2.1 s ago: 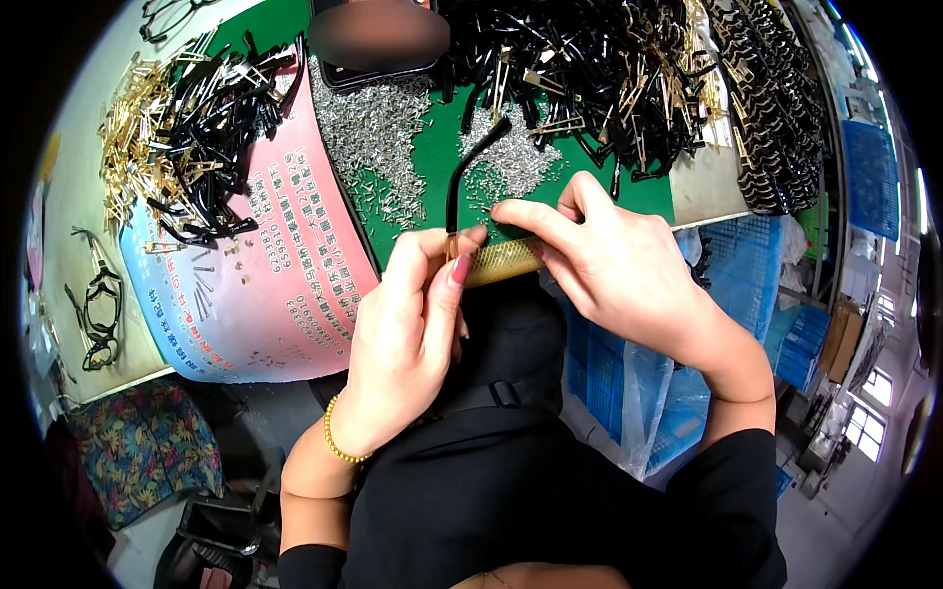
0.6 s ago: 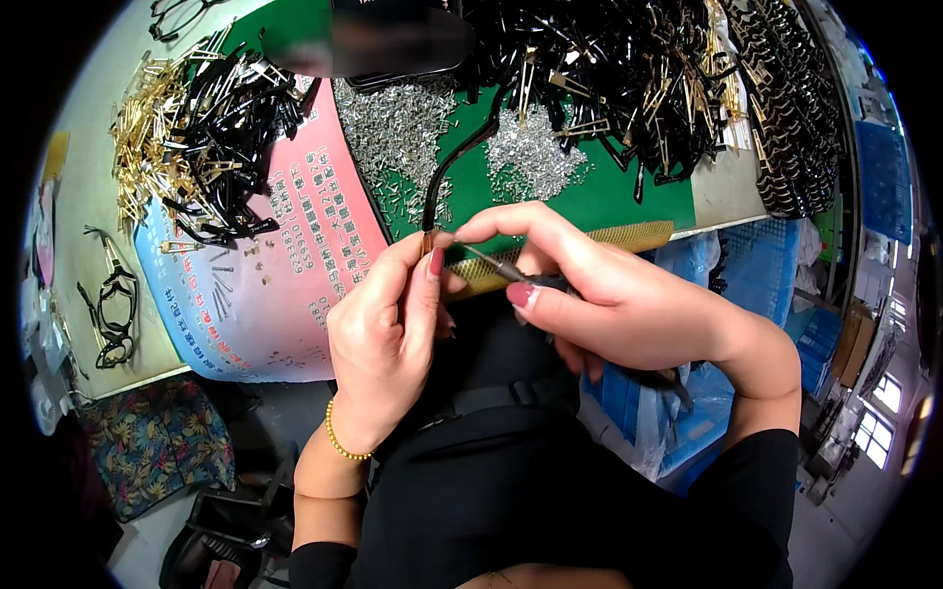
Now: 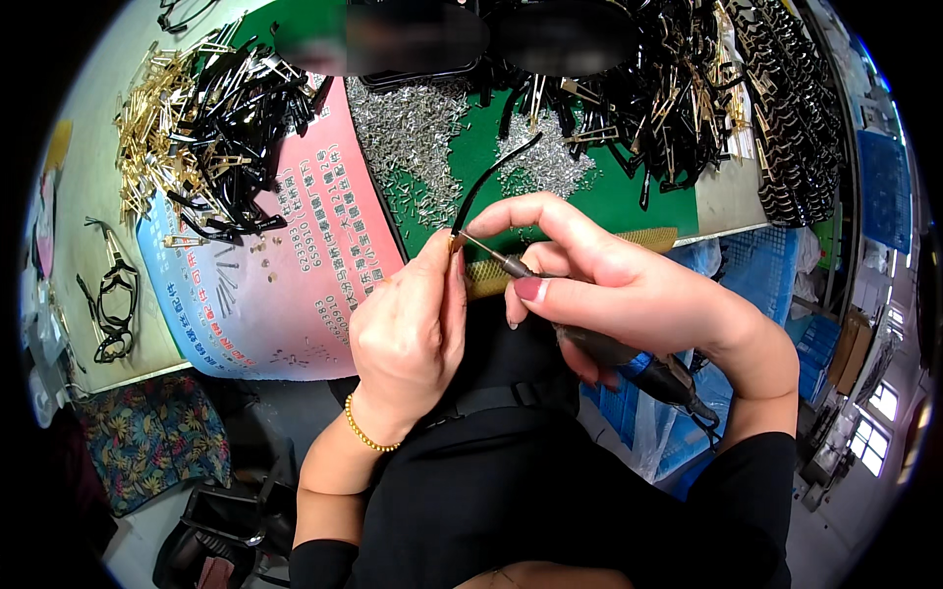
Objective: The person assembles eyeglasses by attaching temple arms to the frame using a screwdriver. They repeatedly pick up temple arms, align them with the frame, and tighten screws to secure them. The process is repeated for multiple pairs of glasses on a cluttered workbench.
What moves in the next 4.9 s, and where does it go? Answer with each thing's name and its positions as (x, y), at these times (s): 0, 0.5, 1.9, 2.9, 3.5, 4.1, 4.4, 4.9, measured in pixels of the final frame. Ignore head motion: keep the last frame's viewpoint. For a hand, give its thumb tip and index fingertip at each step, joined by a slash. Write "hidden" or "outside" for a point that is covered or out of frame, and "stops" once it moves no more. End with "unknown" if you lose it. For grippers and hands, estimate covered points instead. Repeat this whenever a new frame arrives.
black electric screwdriver: (601, 345) (604, 342) (374, 270) (602, 265) (576, 244) (570, 264) (567, 275) (608, 358)
black and gold temple arm: (474, 193) (477, 191) (169, 311) (424, 349) (372, 316) (393, 281) (376, 255) (292, 297)
black and gold temple arm: hidden hidden (274, 257) (565, 251) (429, 234) (450, 217) (432, 196) (459, 209)
left hand: (453, 260)/(447, 227) (456, 261)/(450, 225) (187, 271)/(178, 232) (492, 318)/(512, 267) (415, 283)/(429, 251) (447, 283)/(447, 236) (429, 263)/(449, 246) (439, 275)/(442, 233)
right hand: (534, 289)/(486, 238) (528, 289)/(496, 238) (367, 325)/(326, 279) (529, 264)/(525, 267) (585, 260)/(568, 218) (587, 254)/(541, 217) (549, 277)/(504, 222) (517, 291)/(487, 248)

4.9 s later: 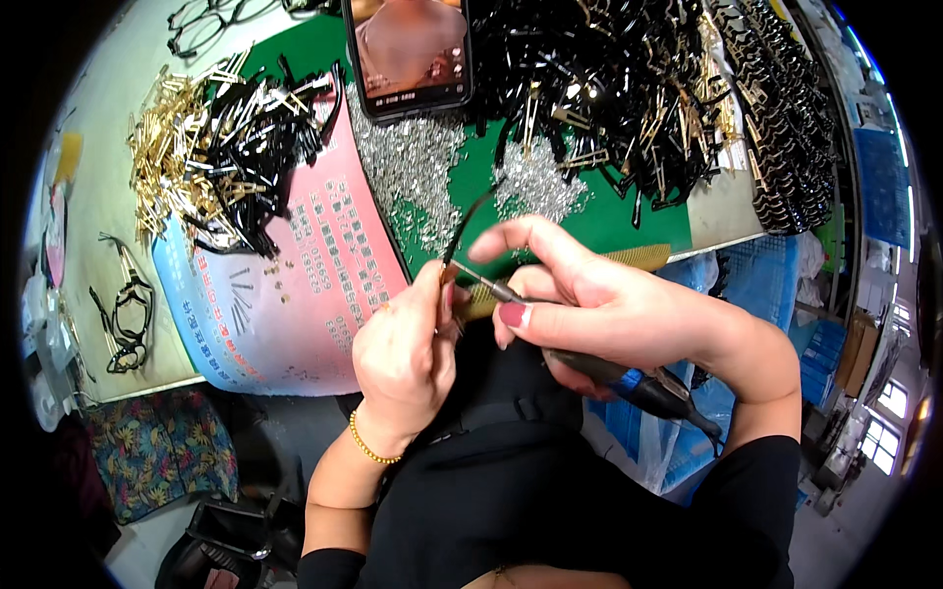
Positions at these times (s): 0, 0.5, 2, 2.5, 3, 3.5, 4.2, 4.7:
black electric screwdriver: (601, 371) (660, 121) (554, 263) (544, 259) (489, 286) (483, 278) (463, 276) (474, 260)
black and gold temple arm: (303, 316) (236, 353) (358, 351) (224, 237) (346, 235) (373, 245) (351, 238) (374, 245)
black and gold temple arm: (460, 233) (208, 262) (402, 225) (195, 213) (287, 212) (332, 246) (308, 229) (342, 205)
black eyeglass frame: hidden hidden (361, 291) (361, 292) (396, 363) (396, 363) (393, 365) (385, 369)
left hand: (442, 295)/(443, 256) (248, 292)/(258, 259) (395, 272)/(414, 258) (260, 216)/(264, 195) (351, 262)/(358, 245) (352, 278)/(361, 255) (358, 263)/(357, 252) (356, 277)/(359, 246)
right hand: (512, 309)/(486, 269) (642, 124)/(645, 95) (550, 288)/(487, 249) (550, 281)/(467, 229) (505, 311)/(420, 287) (496, 303)/(414, 280) (474, 295)/(404, 269) (462, 278)/(417, 251)

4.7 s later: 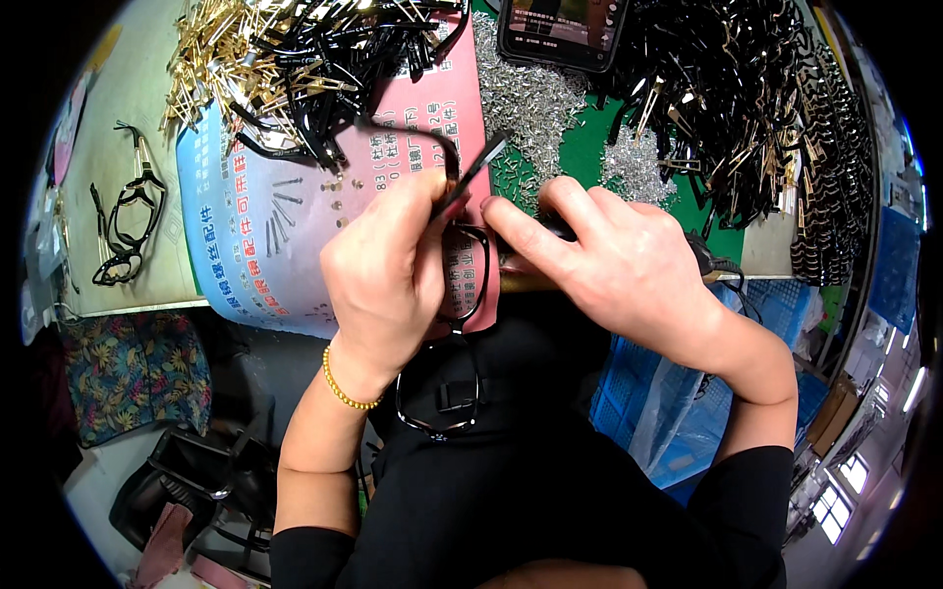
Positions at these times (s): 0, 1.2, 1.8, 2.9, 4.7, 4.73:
black electric screwdriver: (563, 230) (618, 250) hidden (676, 284) hidden hidden
black and gold temple arm: (460, 187) (229, 264) (395, 414) (352, 322) hidden hidden
black and gold temple arm: (435, 135) (360, 12) (360, 12) outside hidden hidden
black eyeglass frame: (454, 327) (439, 202) (433, 197) (437, 152) (94, 261) (102, 262)
left hand: (427, 218)/(446, 184) (231, 263)/(251, 219) (444, 333)/(428, 340) (408, 284)/(417, 275) (156, 138)/(130, 128) (158, 125)/(139, 116)
right hand: (542, 246)/(507, 206) (615, 275)/(556, 227) (573, 307)/(505, 251) (550, 302)/(468, 255) (773, 171)/(777, 140) (770, 179)/(773, 148)

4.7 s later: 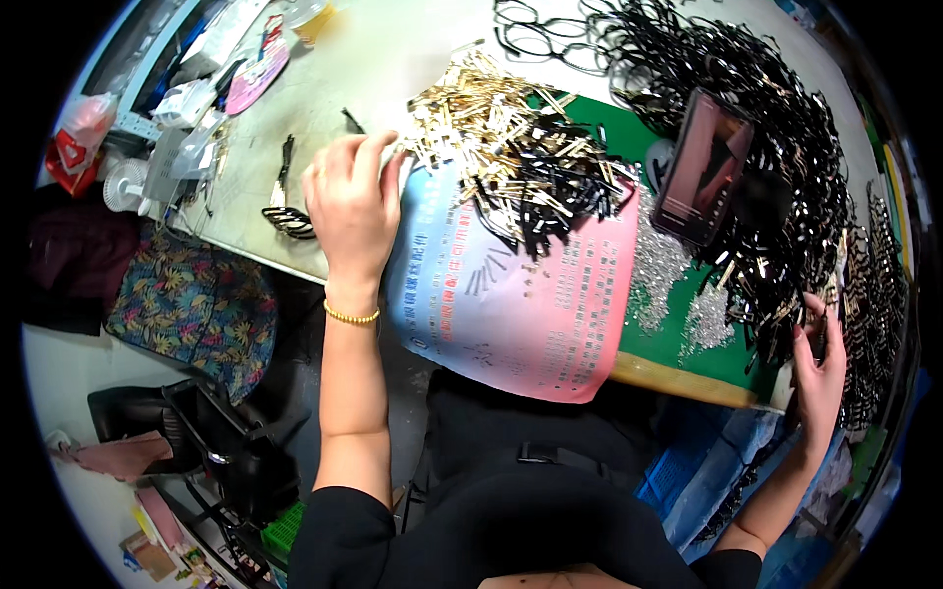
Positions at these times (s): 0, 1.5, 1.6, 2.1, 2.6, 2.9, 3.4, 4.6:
black electric screwdriver: hidden (692, 421) (696, 426) hidden hidden hidden hidden (664, 325)
black eyeglass frame: (299, 215) (336, 203) stops
black and gold temple arm: hidden (642, 405) (643, 407) (631, 314) (654, 313) (633, 298) (638, 299) (548, 264)
left hand: (395, 149)/(380, 130) (607, 395)/(605, 382) (611, 395)/(614, 384) (618, 355)/(622, 346) (641, 361)/(644, 352) (622, 345)/(624, 339) (622, 342)/(630, 336) (562, 308)/(566, 274)
right hand: (798, 326)/(804, 302) (656, 423)/(661, 408) (658, 422)/(665, 408) (703, 386)/(697, 352) (699, 380)/(689, 345) (699, 381)/(688, 345) (699, 380)/(685, 342) (652, 333)/(657, 293)

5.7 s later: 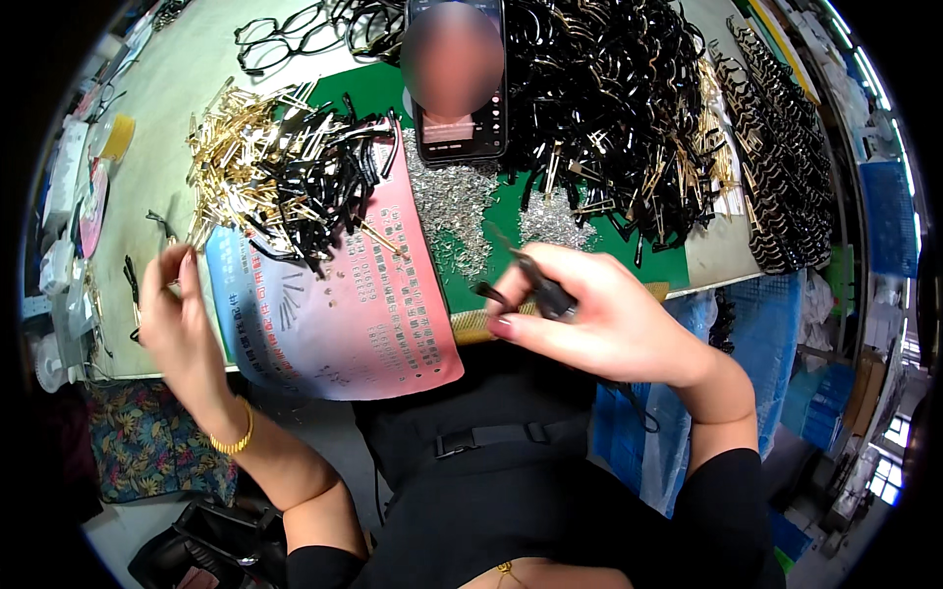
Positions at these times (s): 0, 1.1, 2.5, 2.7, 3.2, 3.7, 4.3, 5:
black electric screwdriver: (553, 297) (590, 326) (586, 379) (579, 377) (664, 158) (685, 27) (768, 59) (531, 307)
black and gold temple arm: hidden (495, 406) (473, 318) (478, 315) (485, 322) (296, 267) (268, 244) (406, 278)
black and gold temple arm: (494, 294) (553, 326) (477, 251) (480, 250) (482, 272) (301, 233) (324, 234) (417, 223)
left hand: (194, 256)/(193, 255) (504, 359)/(512, 343) (460, 313)/(466, 277) (459, 318)/(463, 276) (437, 316)/(456, 273) (302, 265)/(303, 236) (281, 275)/(281, 241) (391, 275)/(402, 247)
right hand: (502, 325)/(507, 308) (528, 336)/(536, 318) (536, 332)/(504, 286) (527, 326)/(491, 279) (523, 331)/(516, 268) (686, 36)/(693, 31) (719, 32)/(726, 46) (552, 321)/(523, 289)

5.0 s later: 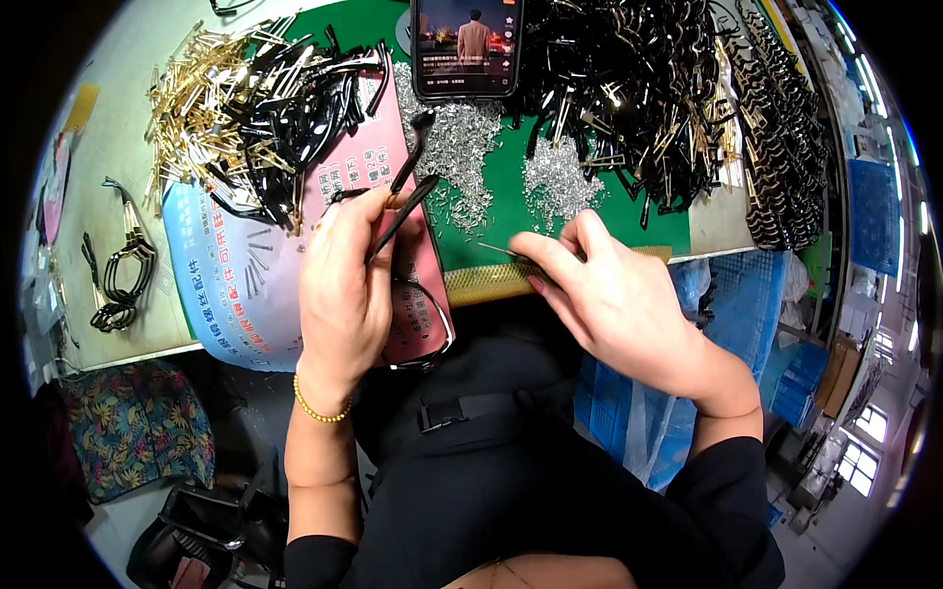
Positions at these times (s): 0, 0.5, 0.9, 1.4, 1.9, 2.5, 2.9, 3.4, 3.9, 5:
black electric screwdriver: (533, 267) (564, 250) (565, 250) (506, 255) (499, 245) (493, 234) (489, 219) (560, 247) (555, 248) (615, 273)
black and gold temple arm: (392, 231) (229, 258) (350, 228) (376, 227) (403, 216) (391, 213) (339, 139) (212, 317) (390, 426) (311, 331)
black and gold temple arm: (405, 169) (204, 212) (311, 188) (339, 197) (371, 190) (369, 167) (332, 131) (282, 83) (282, 83) (256, 88)
black eyeglass frame: (398, 280) (391, 276) (402, 334) (406, 336) (411, 337) (413, 340) (399, 264) (375, 225) (375, 229) (369, 194)
left hand: (374, 229)/(388, 196) (278, 224)/(280, 191) (361, 227)/(366, 204) (375, 236)/(388, 211) (376, 245)/(384, 223) (390, 231)/(389, 221) (349, 169)/(354, 133) (222, 314)/(224, 269) (394, 355)/(382, 365) (354, 305)/(365, 296)
right hand: (556, 283)/(527, 245) (553, 273)/(500, 230) (552, 276)/(485, 232) (514, 281)/(440, 251) (500, 271)/(429, 241) (482, 260)/(438, 221) (522, 243)/(479, 205) (553, 268)/(498, 229) (546, 276)/(476, 225) (495, 309)/(412, 279)

